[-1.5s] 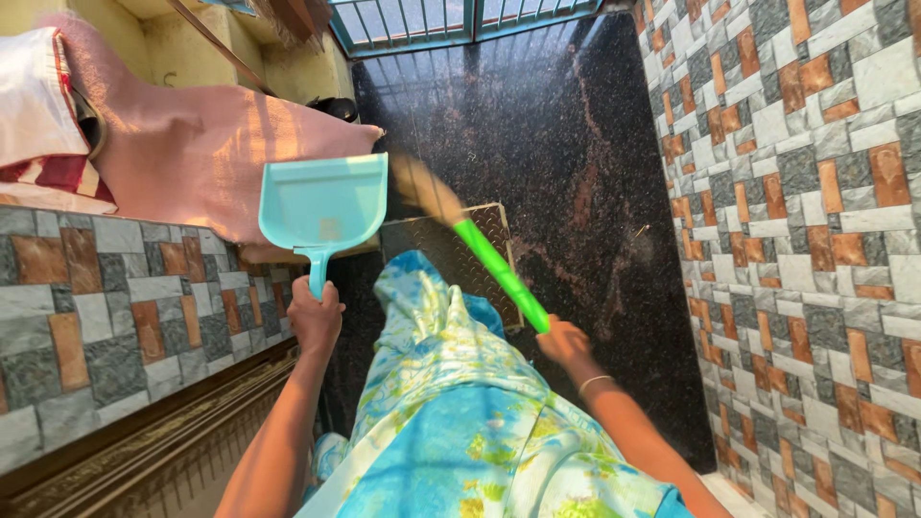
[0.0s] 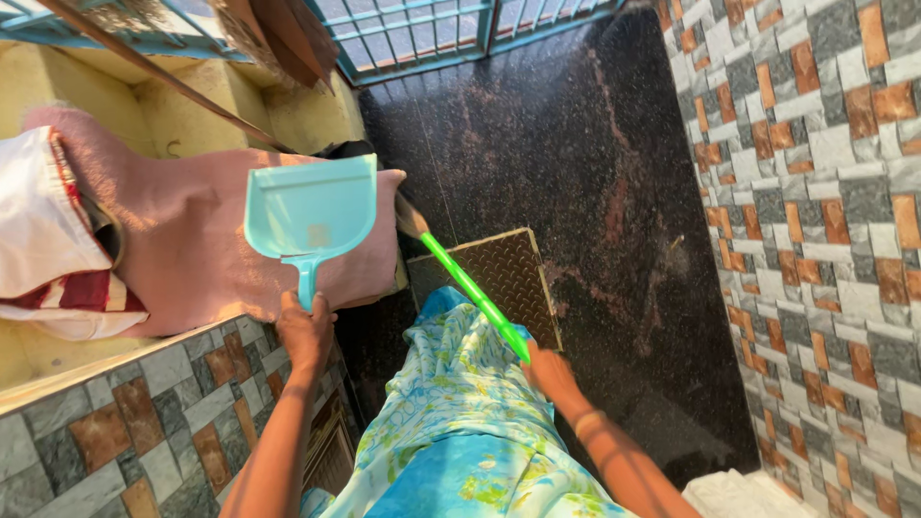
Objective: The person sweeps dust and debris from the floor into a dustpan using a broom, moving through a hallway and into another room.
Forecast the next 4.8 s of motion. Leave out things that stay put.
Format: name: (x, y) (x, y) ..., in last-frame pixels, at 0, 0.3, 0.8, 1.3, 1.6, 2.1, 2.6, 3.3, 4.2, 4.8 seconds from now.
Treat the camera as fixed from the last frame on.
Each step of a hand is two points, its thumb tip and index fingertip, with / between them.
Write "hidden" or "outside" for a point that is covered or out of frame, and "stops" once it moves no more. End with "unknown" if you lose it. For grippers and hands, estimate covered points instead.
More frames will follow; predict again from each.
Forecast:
light blue plastic dustpan: (311, 213) (299, 185) (311, 35) (323, 34) (361, 96) (422, 110) (444, 102) (464, 106) (481, 110) (471, 140)
grass broom with green handle: (455, 270) (547, 224) (434, 223) (468, 204) (475, 188) (591, 154) (618, 108) (613, 104) (579, 269) (594, 294)
left hand: (318, 293)/(307, 295) (303, 269)/(293, 269) (307, 143)/(287, 147) (323, 144)/(311, 152) (354, 183)/(342, 191) (408, 184)/(395, 188) (427, 175)/(413, 181) (447, 177)/(433, 183) (444, 190)/(430, 191) (429, 215)/(415, 211)
right hand: (525, 362)/(534, 347) (563, 331)/(572, 329) (489, 317)/(495, 300) (500, 327)/(504, 306) (542, 283)/(546, 265) (593, 253)/(600, 252) (589, 179)/(594, 184) (558, 148)/(560, 155) (553, 395)/(557, 399) (587, 407)/(592, 415)

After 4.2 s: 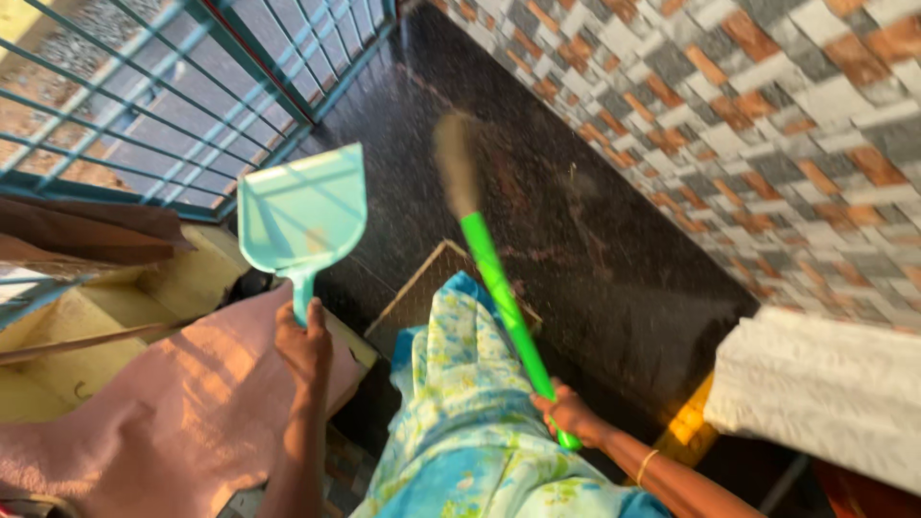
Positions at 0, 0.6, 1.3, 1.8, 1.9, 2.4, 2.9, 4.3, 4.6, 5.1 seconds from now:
light blue plastic dustpan: (304, 216) (310, 247) (286, 250) (273, 193) (270, 183) (249, 94) (291, 29) outside outside (505, 24)
grass broom with green handle: (492, 270) (521, 280) (541, 298) (405, 328) (401, 310) (469, 216) (425, 186) (512, 195) (510, 207) (556, 266)
left hand: (316, 300)/(308, 307) (317, 330)/(305, 332) (297, 331)/(290, 337) (276, 284)/(264, 285) (268, 279)/(257, 279) (240, 193)/(234, 192) (274, 122)/(265, 129) (363, 28)/(349, 26) (384, 26)/(376, 21) (434, 57)/(423, 52)
right hand: (534, 391)/(542, 391) (573, 379)/(583, 380) (605, 392)/(621, 389) (489, 372)/(497, 360) (485, 352)/(493, 343) (536, 326)/(541, 307) (506, 236)/(509, 233) (508, 291)/(517, 292) (491, 320)/(500, 323) (496, 395)/(513, 395)

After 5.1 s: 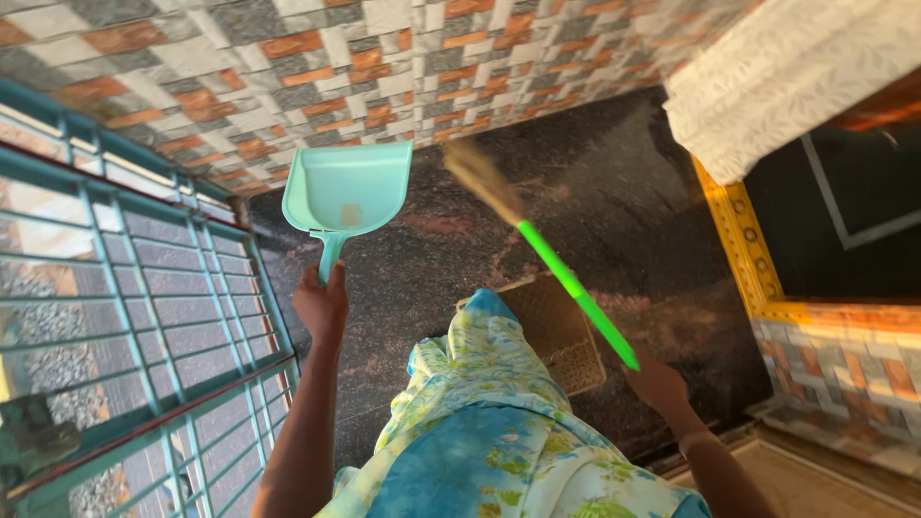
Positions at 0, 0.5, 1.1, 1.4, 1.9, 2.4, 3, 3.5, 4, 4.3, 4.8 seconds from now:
light blue plastic dustpan: (347, 193) (387, 183) (457, 145) (457, 136) (450, 136) (388, 175) (367, 192) (368, 186) (374, 189) (378, 187) (367, 201)
grass broom with green handle: (544, 250) (548, 262) (671, 192) (598, 193) (582, 263) (487, 273) (506, 269) (524, 286) (498, 269) (524, 323) (528, 243)
left hand: (339, 264)/(327, 267) (377, 249)/(365, 251) (451, 208)/(438, 217) (453, 202)/(441, 210) (438, 203)/(427, 208) (376, 241)/(366, 248) (357, 258)/(348, 263) (360, 256)/(351, 262) (366, 256)/(356, 262) (371, 255)/(362, 260) (370, 265)/(361, 275)
right hand: (619, 365)/(626, 349) (550, 328)/(555, 340) (665, 263)/(669, 268) (619, 271)/(624, 268) (623, 405)/(631, 386) (486, 362)/(487, 364) (501, 343)/(502, 348) (525, 378)/(526, 374) (534, 373)/(528, 365) (622, 424)/(621, 395) (640, 333)/(635, 303)

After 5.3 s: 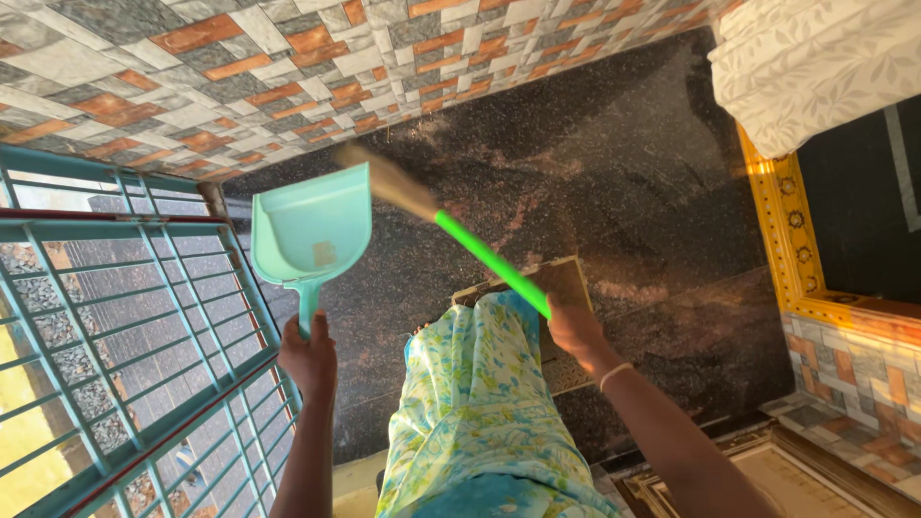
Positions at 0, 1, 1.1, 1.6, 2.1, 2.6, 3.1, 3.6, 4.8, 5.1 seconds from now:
light blue plastic dustpan: (311, 233) (340, 225) (348, 221) (379, 207) (429, 195) (490, 165) (503, 165) (477, 193) (436, 179) (443, 168)
grass broom with green handle: (463, 236) (590, 279) (614, 309) (563, 257) (716, 407) (607, 226) (703, 239) (722, 150) (567, 314) (566, 313)
left hand: (322, 313)/(313, 317) (336, 306)/(328, 307) (342, 304)/(335, 306) (363, 288)/(356, 292) (403, 270)/(395, 274) (462, 235)/(450, 239) (477, 234)/(464, 239) (458, 262)/(446, 265) (393, 247)/(382, 249) (398, 239)/(387, 246)
right hand: (551, 322)/(554, 297) (651, 432)/(666, 404) (614, 421)/(630, 404) (589, 397)/(601, 385) (675, 414)/(669, 426) (612, 351)/(617, 345) (665, 315)/(672, 315) (700, 244)/(706, 242) (517, 409)/(520, 412) (522, 457)/(531, 453)

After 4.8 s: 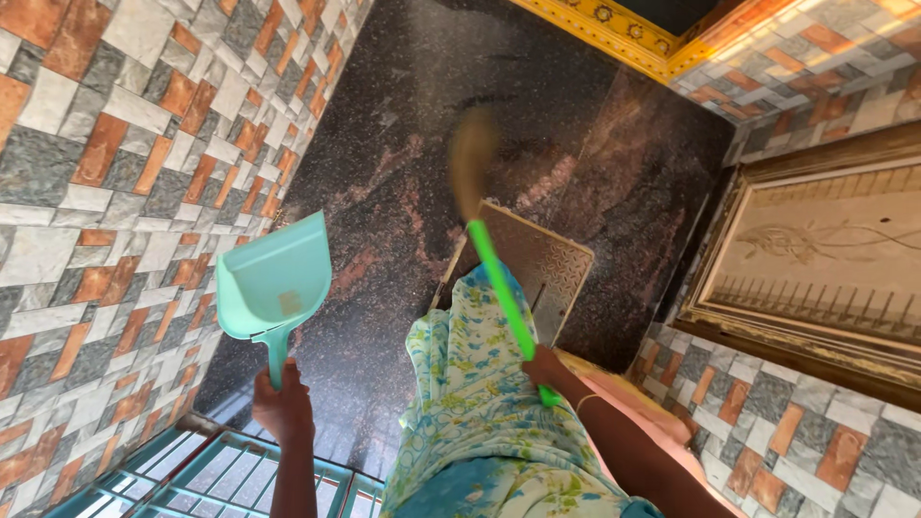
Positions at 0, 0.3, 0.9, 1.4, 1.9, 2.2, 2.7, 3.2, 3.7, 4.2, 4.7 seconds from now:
light blue plastic dustpan: (273, 282) (268, 271) (263, 274) (308, 223) (372, 130) (395, 81) (375, 87) (348, 75) (332, 101) (388, 56) outside
grass broom with green handle: (489, 259) (485, 261) (471, 255) (657, 232) (509, 198) (625, 180) (614, 113) (507, 42) (457, 68) (513, 92) (674, 83)
left hand: (291, 359)/(288, 367) (288, 351)/(288, 361) (286, 350)/(285, 360) (323, 303)/(319, 312) (375, 214)/(362, 222) (395, 169)/(382, 175) (372, 162)/(360, 168) (350, 149)/(339, 154) (340, 172)/(333, 180) (387, 128)/(375, 137) outside
right hand: (519, 361)/(525, 359) (549, 393)/(556, 382) (546, 366)/(554, 366) (632, 283)/(630, 285) (598, 284)/(601, 273) (671, 297)/(681, 303) (591, 174)/(585, 174) (561, 137)/(564, 131) (557, 110)/(548, 97) (590, 171)/(589, 158) (799, 167)/(779, 145)

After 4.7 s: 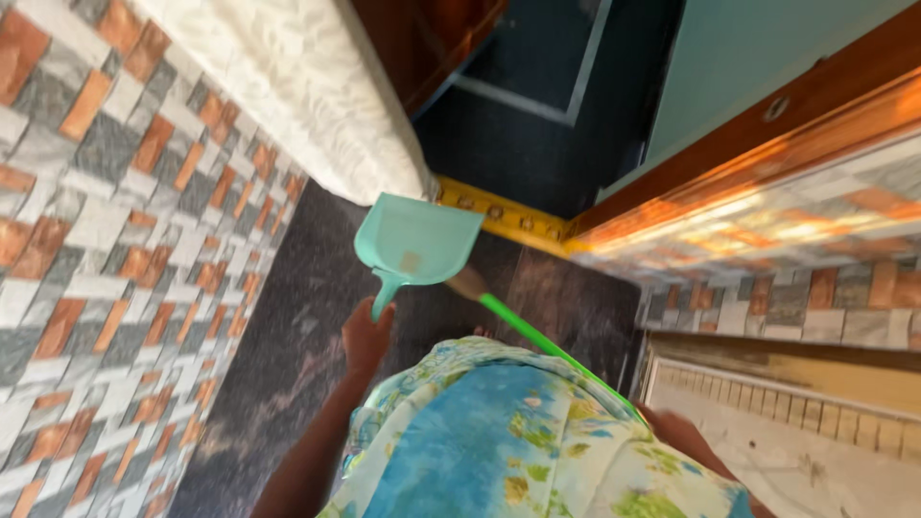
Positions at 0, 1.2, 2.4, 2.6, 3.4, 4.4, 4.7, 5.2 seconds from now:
light blue plastic dustpan: (416, 243) (422, 48) outside outside outside outside outside outside
grass broom with green handle: (532, 334) (519, 130) (585, 58) (623, 16) outside outside outside outside
left hand: (391, 309)/(380, 308) (396, 94)/(387, 99) (485, 25)/(471, 26) outside/(505, 1) outside outside outside outside
right hand: (646, 429)/(630, 397) (564, 207)/(564, 200) (578, 101)/(576, 113) (627, 76)/(631, 87) (642, 12)/(644, 20) outside outside outside

